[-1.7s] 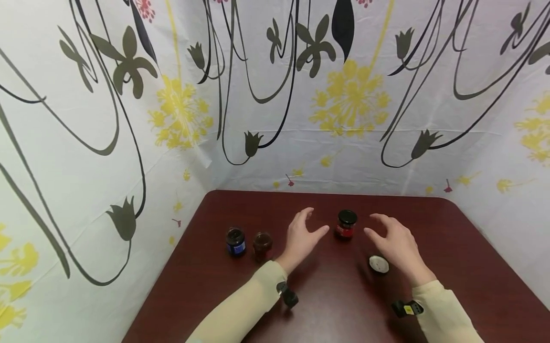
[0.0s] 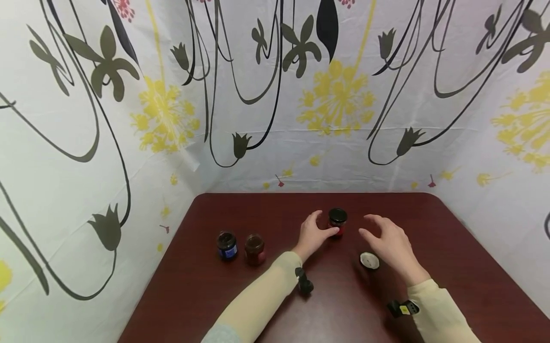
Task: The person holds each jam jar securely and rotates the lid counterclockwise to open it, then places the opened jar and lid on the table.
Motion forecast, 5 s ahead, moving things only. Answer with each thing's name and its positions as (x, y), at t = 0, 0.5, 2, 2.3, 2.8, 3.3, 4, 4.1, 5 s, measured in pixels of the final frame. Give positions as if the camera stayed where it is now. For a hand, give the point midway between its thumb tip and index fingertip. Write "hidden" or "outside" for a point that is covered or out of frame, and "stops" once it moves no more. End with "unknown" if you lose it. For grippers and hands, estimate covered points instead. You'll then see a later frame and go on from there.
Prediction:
small glass jam jar with red label: (338, 225) (335, 225) (322, 224) (317, 224) (313, 226) (311, 231) (304, 236) (303, 237) (307, 247)
black jar lid with white inside: (338, 214) (337, 215) (326, 214) (321, 215) (317, 218) (316, 222) (310, 228) (309, 228) (316, 238)
left hand: (335, 218) (339, 220) (332, 222) (326, 223) (321, 226) (320, 231) (312, 237) (312, 238) (318, 249)
right hand: (367, 223) (363, 224) (356, 221) (352, 221) (346, 222) (342, 221) (330, 223) (328, 223) (318, 235)

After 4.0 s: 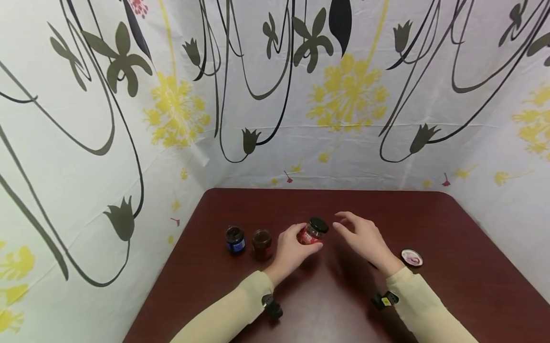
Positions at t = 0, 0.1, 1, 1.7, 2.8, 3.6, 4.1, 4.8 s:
small glass jam jar with red label: (312, 233) (311, 234) (315, 244) (318, 246) (317, 247) stops
black jar lid with white inside: (319, 225) (318, 225) (325, 236) stops
left hand: (321, 234) (320, 235) (326, 247) stops
right hand: (339, 220) (337, 221) (327, 233) (327, 237) stops

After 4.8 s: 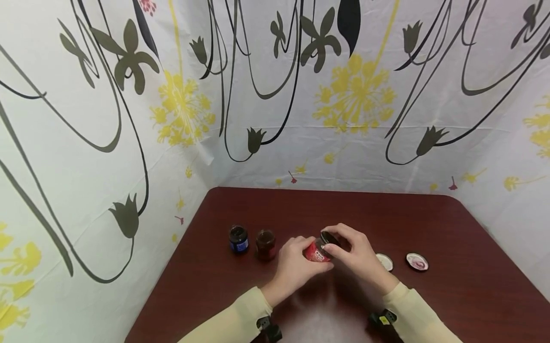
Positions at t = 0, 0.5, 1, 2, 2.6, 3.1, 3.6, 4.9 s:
small glass jam jar with red label: (318, 251) (318, 251) (318, 252) (320, 257) (321, 259) (319, 262) (315, 264) (305, 273)
black jar lid with white inside: (329, 240) (329, 241) (329, 241) (332, 249) (333, 252) (330, 251) (328, 253) (317, 265)
left hand: (332, 252) (332, 255) (331, 255) (334, 260) (335, 262) (332, 264) (328, 267) (317, 278)
right hand: (329, 241) (329, 242) (331, 238) (334, 242) (334, 244) (332, 249) (327, 252) (318, 267)

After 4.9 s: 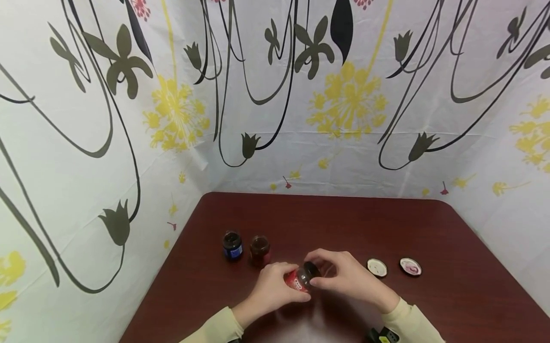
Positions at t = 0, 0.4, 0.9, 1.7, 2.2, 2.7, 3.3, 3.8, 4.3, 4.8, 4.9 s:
small glass jam jar with red label: (300, 279) (298, 281) (293, 281) (277, 277) (263, 274) (252, 269) (249, 264) (246, 264) (242, 263) stops
black jar lid with white inside: (312, 271) (311, 274) (316, 270) (327, 276) (343, 269) (356, 261) (375, 249) (383, 244) stops
left hand: (312, 284) (310, 286) (304, 285) (286, 280) (272, 275) (263, 269) (259, 265) (255, 264) (252, 263) stops
right hand: (313, 272) (313, 276) (319, 273) (333, 277) (351, 272) (365, 267) (383, 257) (387, 248) stops

